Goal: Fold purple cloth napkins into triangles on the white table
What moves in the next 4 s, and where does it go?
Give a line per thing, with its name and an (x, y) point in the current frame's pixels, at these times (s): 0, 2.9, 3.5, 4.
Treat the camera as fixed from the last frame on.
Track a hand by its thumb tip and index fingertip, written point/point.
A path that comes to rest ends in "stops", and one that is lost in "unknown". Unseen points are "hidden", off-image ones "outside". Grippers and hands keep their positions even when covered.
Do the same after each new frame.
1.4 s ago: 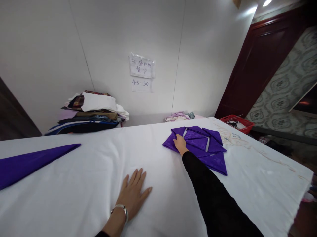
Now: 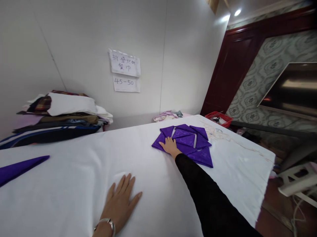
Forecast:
purple cloth napkin: (162, 142) (164, 149) stops
purple cloth napkin: (17, 169) hidden outside outside
right hand: (160, 142)/(166, 138) (120, 215)/(123, 187) (145, 229)/(139, 211) (147, 227)/(142, 214)

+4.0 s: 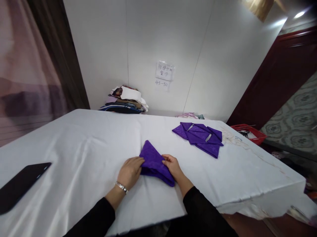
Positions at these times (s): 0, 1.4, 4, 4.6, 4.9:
purple cloth napkin: (155, 165) (156, 158) (148, 135) (140, 154) (138, 160)
left hand: (140, 168)/(146, 162) (138, 159)/(137, 161) (83, 95)/(75, 94) (97, 126)/(96, 128) (94, 143)/(83, 141)
right hand: (161, 162)/(160, 157) (174, 153)/(173, 148) (210, 111)/(210, 108) (161, 124)/(162, 118) (170, 164)/(170, 154)

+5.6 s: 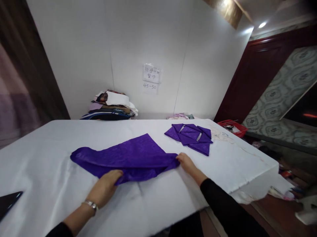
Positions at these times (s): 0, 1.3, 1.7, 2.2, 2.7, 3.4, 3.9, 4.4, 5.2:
purple cloth napkin: (130, 160) (144, 183) (138, 175) (134, 170) (136, 176) (136, 177) (149, 177) (153, 169) (150, 169)
left hand: (119, 181)/(125, 177) (127, 149)/(123, 146) (121, 138)/(119, 139) (106, 152)/(103, 148) (84, 167)/(77, 168) (66, 196)/(72, 183) (86, 169)/(93, 170) (115, 148)/(113, 149) (117, 154)/(113, 155)
right hand: (178, 159)/(174, 161) (170, 152)/(173, 148) (168, 145)/(168, 141) (147, 170)/(146, 162) unknown

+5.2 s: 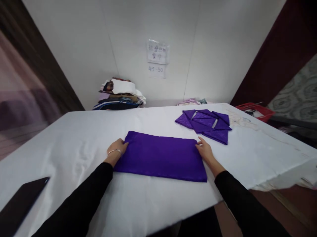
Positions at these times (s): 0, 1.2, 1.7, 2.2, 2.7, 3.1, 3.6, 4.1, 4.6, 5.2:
purple cloth napkin: (161, 156) (156, 157) (155, 157) (154, 159) (155, 159) (160, 163) stops
left hand: (128, 142)/(124, 143) (120, 144)/(116, 148) (118, 147)/(114, 144) (117, 150)/(109, 146) (115, 165)/(109, 157) (121, 170)/(117, 160) (154, 173)/(151, 161) (154, 160)/(150, 150) (142, 146)/(136, 140) (140, 145)/(134, 138)
right hand: (197, 145)/(198, 137) (193, 138)/(192, 133) (154, 191)/(153, 169) (198, 173)/(197, 159) (197, 167)/(185, 161) (203, 172)/(190, 160) (173, 172)/(171, 159) (171, 162)/(171, 150) (179, 139)/(182, 133) (151, 154)/(151, 143)

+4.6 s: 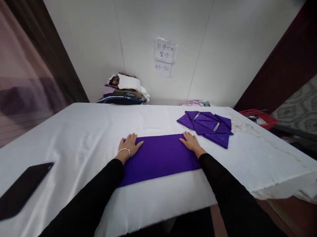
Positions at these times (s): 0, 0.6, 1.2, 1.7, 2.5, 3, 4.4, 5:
left hand: (143, 142)/(137, 136) (140, 141)/(135, 134) (140, 140)/(135, 133) (141, 138)/(134, 131) (140, 156)/(134, 145) (128, 163)/(124, 150) (137, 143)/(130, 136) (137, 143)/(130, 136)
right hand: (179, 139)/(182, 133) (150, 151)/(151, 140) (163, 158)/(164, 145) (192, 154)/(194, 146) (181, 153)/(185, 143) (179, 157)/(179, 147) (177, 139)/(181, 133) (182, 147)/(184, 140)

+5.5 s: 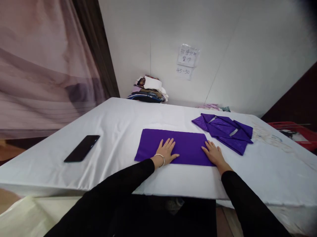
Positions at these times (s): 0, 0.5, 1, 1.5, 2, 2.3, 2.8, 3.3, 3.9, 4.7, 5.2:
right hand: (203, 148)/(204, 142) (194, 146)/(198, 140) (175, 156)/(176, 146) (210, 158)/(210, 151) (213, 159)/(210, 154) (185, 151)/(187, 141) (173, 138)/(176, 132) (198, 138)/(201, 134) (198, 138)/(202, 134) (204, 155)/(207, 147) (209, 157)/(209, 150)

